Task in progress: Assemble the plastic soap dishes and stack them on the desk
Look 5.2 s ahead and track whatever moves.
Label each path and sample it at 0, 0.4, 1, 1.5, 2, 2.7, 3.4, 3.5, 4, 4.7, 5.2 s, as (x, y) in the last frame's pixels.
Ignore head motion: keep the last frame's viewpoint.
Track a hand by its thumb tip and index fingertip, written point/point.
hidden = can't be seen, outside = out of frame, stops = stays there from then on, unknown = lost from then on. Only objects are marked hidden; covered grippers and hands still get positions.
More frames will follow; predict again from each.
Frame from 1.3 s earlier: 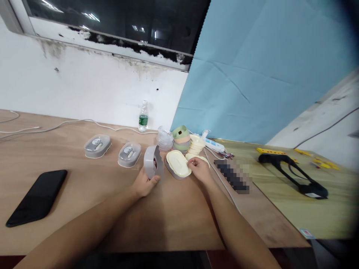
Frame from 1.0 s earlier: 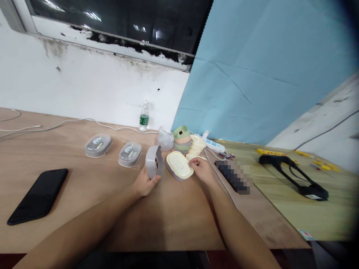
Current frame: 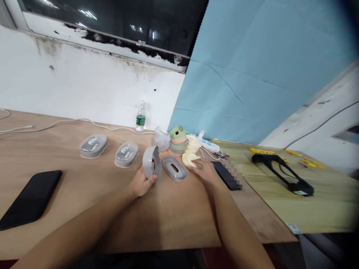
gray slotted soap dish tray: (151, 164) (153, 164) (177, 170) (176, 165) (173, 164) (170, 159) stops
clear soap dish lid: (126, 151) (126, 151) (126, 151) (126, 151) (126, 151) (126, 148) (128, 150) (129, 151) (128, 147) (148, 164) (162, 142)
left hand: (156, 175)/(157, 166) (157, 174)/(160, 167) (175, 170)/(175, 172) (174, 176)/(168, 175) (174, 186)/(172, 178) (141, 162)/(142, 159) (131, 162)/(122, 147) (130, 162)/(122, 147) (130, 158)/(122, 143) (135, 163)/(141, 164) (136, 163)/(134, 153)
right hand: (192, 166)/(192, 162) (196, 167)/(191, 163) (192, 164)/(189, 161) (187, 160)/(184, 160) (183, 163)/(183, 158) (177, 169)/(176, 165) (178, 168)/(176, 166) (178, 168)/(176, 167) (178, 168)/(177, 168) (160, 177)/(162, 165) (171, 156)/(169, 154)

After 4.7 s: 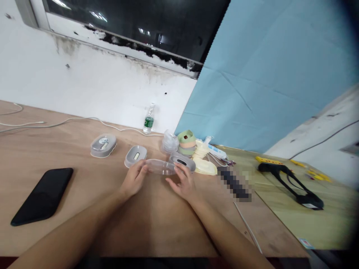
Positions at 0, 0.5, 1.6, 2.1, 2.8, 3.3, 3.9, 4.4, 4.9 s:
gray slotted soap dish tray: (136, 156) (138, 155) (138, 156) (163, 168) (147, 164) (152, 167) (153, 167) (154, 166) (189, 153)
clear soap dish lid: (159, 167) (174, 145) (171, 140) (172, 137) stops
cream soap dish base: (136, 156) (139, 159) (138, 157) (162, 170) (187, 158) (211, 161) (207, 166) (213, 167) (213, 167)
left hand: (147, 165)/(151, 166) (147, 165)/(146, 155) (142, 167)/(138, 154) (159, 181)/(155, 173) (150, 167)/(145, 152) (154, 172)/(148, 153) (154, 173)/(149, 154) (159, 178)/(150, 156) (125, 149)/(118, 141)
right hand: (169, 181)/(174, 169) (183, 161)/(180, 158) (179, 146)/(177, 146) (163, 181)/(163, 186) (205, 169)/(200, 169) (226, 167)/(224, 168) (211, 169)/(215, 161) (157, 190)/(157, 181) (191, 167)/(187, 164)

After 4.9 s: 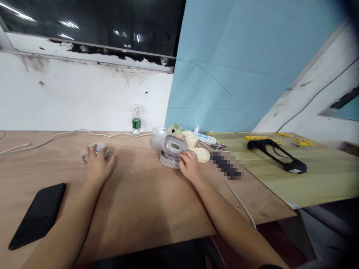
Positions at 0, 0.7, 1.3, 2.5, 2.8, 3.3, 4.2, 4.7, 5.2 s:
gray slotted soap dish tray: (94, 153) (105, 153) (107, 154) (142, 170) (144, 174) (148, 177) (148, 177) (147, 176) (145, 170)
clear soap dish lid: (95, 149) (105, 149) (106, 149) (142, 166) (146, 169) (147, 170) (152, 154) (161, 134) (159, 134)
cream soap dish base: hidden hidden hidden (145, 182) (145, 185) (146, 181) (146, 181) (141, 178) (138, 172)
left hand: (115, 155)/(107, 148) (117, 157)/(108, 151) (117, 158)/(109, 152) (141, 178)/(138, 156) (140, 182)/(144, 162) (144, 179)/(145, 163) (122, 158)/(131, 154) (148, 183)/(146, 163) (147, 182)/(144, 160)
right hand: (181, 158)/(176, 156) (212, 151)/(218, 148) (210, 150)/(217, 151) (157, 180)/(155, 162) (157, 179)/(154, 163) (161, 172)/(158, 161) (162, 166)/(162, 164) (166, 131)/(165, 130) (163, 161)/(159, 157)

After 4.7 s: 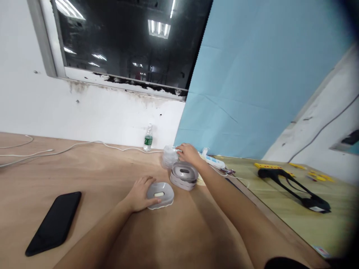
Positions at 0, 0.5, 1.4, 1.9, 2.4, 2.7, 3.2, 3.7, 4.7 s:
gray slotted soap dish tray: (160, 194) (159, 187) (154, 177) (152, 175) (151, 174) (151, 176) (176, 171) (193, 171) (187, 169)
cream soap dish base: (159, 194) (158, 188) (169, 185) (222, 170) (206, 175) (206, 175) (209, 176) stops
left hand: (159, 202)/(157, 180) (159, 200)/(156, 177) (146, 175)/(154, 178) (144, 174)/(151, 176) (144, 174)/(150, 176) (145, 176)/(149, 178) (164, 160)/(174, 176) (175, 158)/(181, 166) (176, 177)/(174, 167)
right hand: (178, 151)/(176, 149) (175, 180)/(172, 175) (180, 186)/(174, 180) (224, 171)/(229, 174) (215, 172)/(218, 177) (215, 172)/(218, 177) (187, 181)/(189, 168) (196, 177)/(196, 180) (198, 174)/(197, 172)

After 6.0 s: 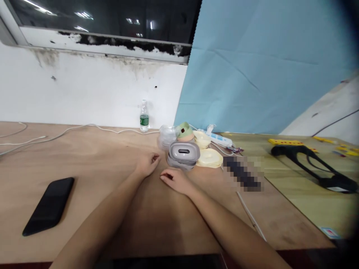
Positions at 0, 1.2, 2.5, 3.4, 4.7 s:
cream soap dish base: (210, 157) (210, 157) (204, 156) (204, 158) (162, 175)
left hand: (160, 158)/(160, 157) (155, 183)/(154, 168) (155, 183)/(153, 168) unknown
right hand: (162, 177)/(160, 177) (161, 178)/(160, 175) (210, 151)/(209, 148) (198, 161)/(200, 161) (180, 175)/(177, 170)

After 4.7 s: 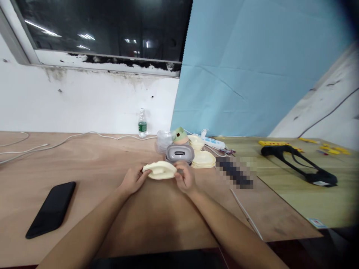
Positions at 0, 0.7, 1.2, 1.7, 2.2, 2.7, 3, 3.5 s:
gray slotted soap dish tray: (180, 153) (178, 154) (176, 151) (159, 168) (159, 170) (158, 178) (160, 182) (155, 178)
cream soap dish base: (160, 170) (160, 184) (159, 187) (159, 187) (159, 187) (159, 187) (159, 187) (153, 181)
left hand: (148, 172)/(149, 169) (153, 176)/(155, 178) (151, 174)/(151, 164) (146, 172)/(148, 167) (151, 181)/(149, 160) (148, 172)/(148, 166) (151, 176)/(150, 173) (148, 173)/(150, 167)
right hand: (176, 174)/(174, 170) (179, 158)/(186, 149) (177, 162)/(189, 145) (174, 173)/(175, 171) (169, 180)/(167, 163) (170, 190)/(166, 172) (173, 192)/(167, 174) (166, 192)/(161, 174)

